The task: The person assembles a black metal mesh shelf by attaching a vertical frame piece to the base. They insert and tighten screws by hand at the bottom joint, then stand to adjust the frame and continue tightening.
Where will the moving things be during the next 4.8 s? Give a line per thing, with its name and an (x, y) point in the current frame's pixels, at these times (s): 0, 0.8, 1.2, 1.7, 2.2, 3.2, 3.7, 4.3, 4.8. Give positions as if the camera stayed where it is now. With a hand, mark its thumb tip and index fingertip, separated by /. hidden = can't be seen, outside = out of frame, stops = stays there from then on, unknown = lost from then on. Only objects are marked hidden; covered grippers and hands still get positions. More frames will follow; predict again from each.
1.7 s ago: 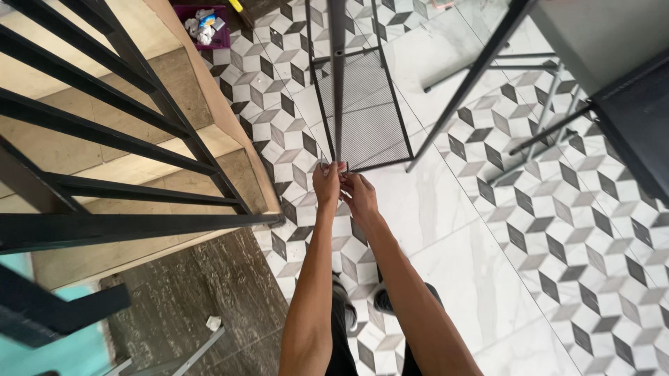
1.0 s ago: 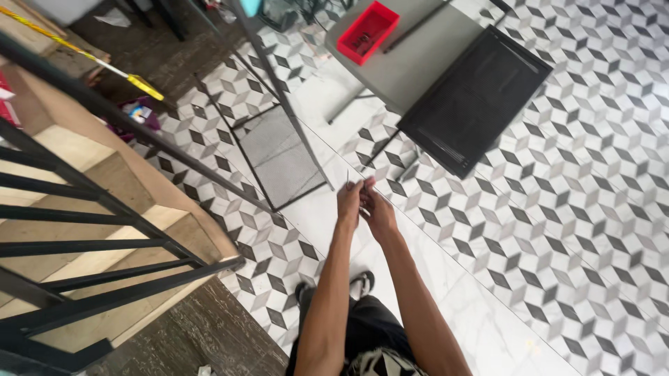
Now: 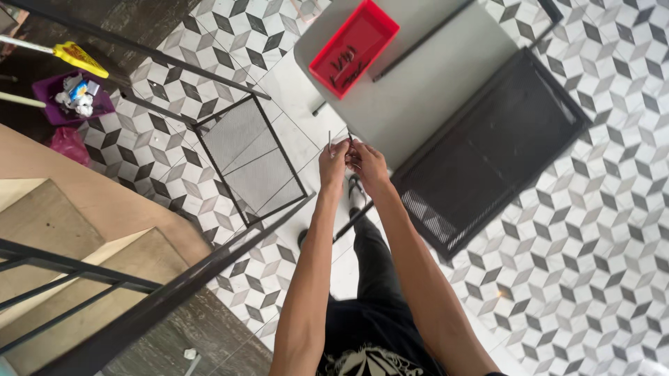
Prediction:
black metal bar: (131, 324) (131, 324) (131, 324) (78, 319) outside (404, 190) (467, 121) (405, 116) (385, 112)
black metal bar: (167, 292) (167, 292) (167, 292) (187, 247) outside (447, 257) (451, 225) (527, 128) (505, 105)
small hex key: (329, 139) (306, 179) hidden hidden hidden hidden hidden hidden hidden
left hand: (346, 144)/(350, 145) (307, 181)/(316, 180) (284, 235)/(296, 241) (157, 336)/(151, 315) outside (398, 280)/(388, 279) (446, 215)/(435, 209) (378, 204)/(349, 185) (350, 176)/(342, 178)
right hand: (358, 144)/(351, 146) (324, 171)/(319, 171) (316, 207)/(312, 204) (251, 263)/(247, 245) (227, 343)/(217, 315) (437, 242)/(421, 234) (478, 186)/(460, 169) (510, 117)/(502, 127) (504, 101)/(500, 104)

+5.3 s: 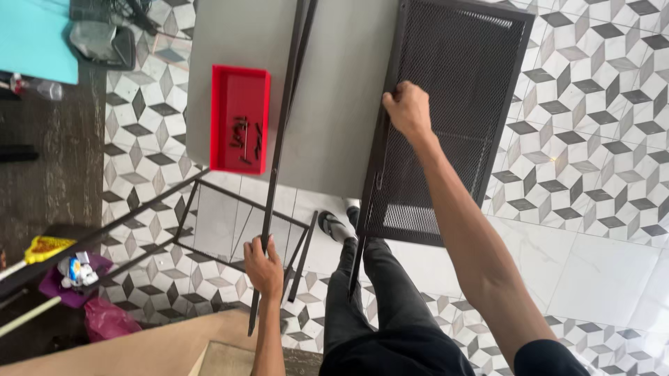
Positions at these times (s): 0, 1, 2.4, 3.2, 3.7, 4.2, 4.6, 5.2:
black metal bar: (279, 146) (280, 147) (267, 91) (267, 91) (267, 91) (267, 91) hidden hidden
black metal bar: (390, 94) (364, 75) (364, 75) (364, 75) hidden hidden hidden hidden
black upright shelf post: outside outside outside outside outside (205, 360) (228, 301) (232, 280)
black screw: hidden hidden (238, 350) outside outside (284, 367) (286, 351) (289, 332)
left hand: (273, 236)/(266, 242) (276, 220)/(270, 224) (214, 345)/(232, 320) outside outside outside (266, 351)/(247, 358) (277, 336)/(270, 333)
right hand: (390, 96)/(397, 94) (378, 116)/(388, 91) (244, 348)/(247, 352) outside outside (294, 363)/(300, 366) (293, 330)/(293, 331) (291, 331)/(291, 333)

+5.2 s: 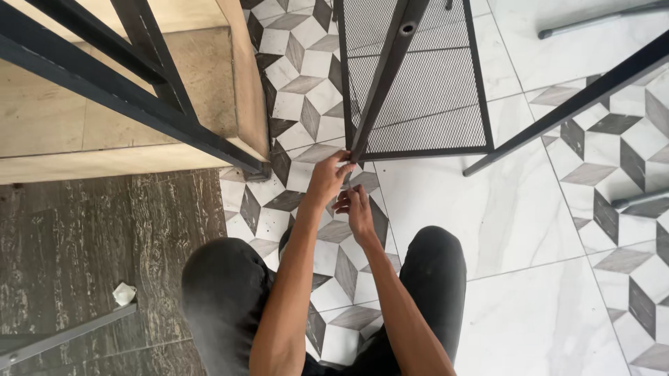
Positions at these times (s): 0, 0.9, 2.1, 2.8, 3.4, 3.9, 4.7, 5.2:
black upright shelf post: (385, 78) (388, 87) (390, 84) (387, 83) (388, 78) (396, 75) (407, 81) (411, 82)
left hand: (354, 162)/(351, 151) (350, 176)/(351, 173) (352, 173)/(353, 171) (351, 172)/(351, 170) (351, 171)/(352, 171) (353, 172)/(355, 173) (346, 159)/(350, 151) (351, 161)/(361, 152)
right hand: (353, 188)/(347, 192) (357, 188)/(353, 195) (356, 185)/(351, 195) (354, 181)/(346, 192) (352, 185)/(352, 199) (356, 187)/(355, 199) (369, 176)/(365, 178) (364, 172)/(362, 175)

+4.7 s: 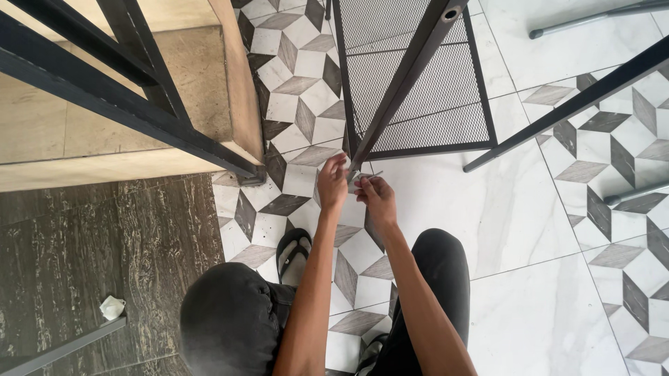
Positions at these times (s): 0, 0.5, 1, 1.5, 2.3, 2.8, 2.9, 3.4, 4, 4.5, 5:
black upright shelf post: (400, 84) (405, 85) (411, 84) (412, 82) (411, 83) (410, 86) (411, 84) (408, 83) (408, 74) (440, 84) (449, 82)
small hex key: (370, 175) (366, 174) (363, 174) (358, 173) (357, 174) (361, 176) (359, 174) (345, 176) hidden hidden (384, 194)
left hand: (342, 163)/(346, 155) (347, 165)/(356, 155) (350, 175)/(350, 166) (353, 178)/(354, 169) (354, 174)/(350, 172) (355, 174)/(353, 173) (355, 174)/(352, 173) (353, 174)/(350, 172) (389, 57)/(405, 110) (422, 68)/(428, 120) (428, 74)/(428, 124)
right hand: (366, 179)/(361, 181) (361, 175)/(358, 179) (362, 174)/(361, 179) (357, 176)/(361, 180) (375, 180)/(370, 170) (376, 185)/(378, 181) (372, 187)/(374, 182) (367, 181)/(374, 177) (368, 180)/(369, 177) (369, 182)/(379, 174) (381, 179)/(380, 182)

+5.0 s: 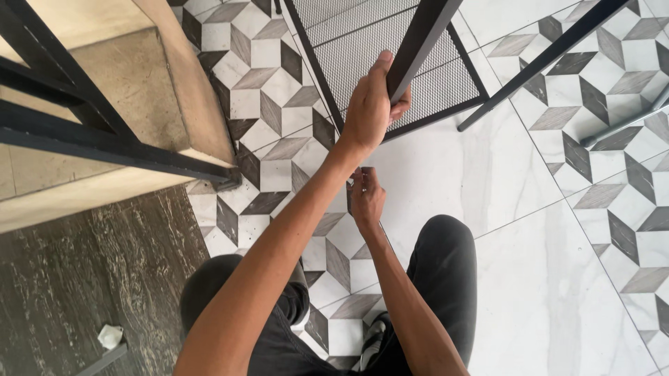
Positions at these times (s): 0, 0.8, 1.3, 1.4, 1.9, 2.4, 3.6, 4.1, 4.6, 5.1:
left hand: (384, 59)/(392, 113) (386, 60)/(391, 114) (383, 60)/(389, 113) (385, 59)/(388, 112) (386, 62)/(390, 113) (384, 63)/(390, 114) (381, 63)/(388, 114) (382, 67)/(388, 113) stops
right hand: (358, 171)/(358, 174) (355, 173)/(347, 173) (356, 176)/(352, 175) (356, 173)/(356, 175) (353, 168)/(348, 163) (356, 173)/(350, 178) (355, 170)/(350, 176) (354, 172)/(345, 168) (353, 168)/(343, 165) (345, 168)/(339, 162)

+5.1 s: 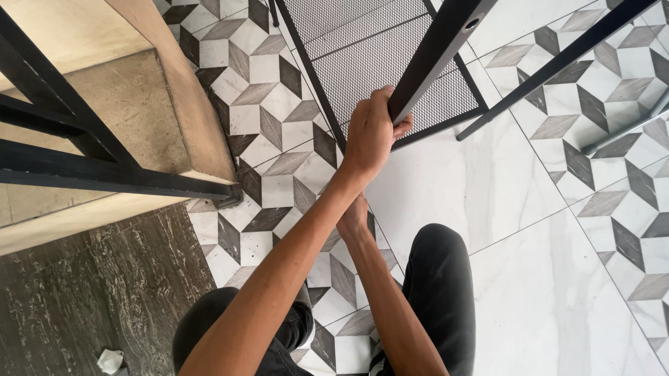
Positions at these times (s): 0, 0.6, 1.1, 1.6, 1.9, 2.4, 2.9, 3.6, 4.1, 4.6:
right hand: (352, 181)/(345, 174) (353, 181)/(346, 178) (359, 183)/(345, 190) (358, 180)/(357, 191) (361, 187)/(355, 200) (364, 192)/(360, 189) (373, 193)/(356, 183) (381, 186)/(362, 179) (369, 184)/(360, 176) (365, 187)/(367, 186)

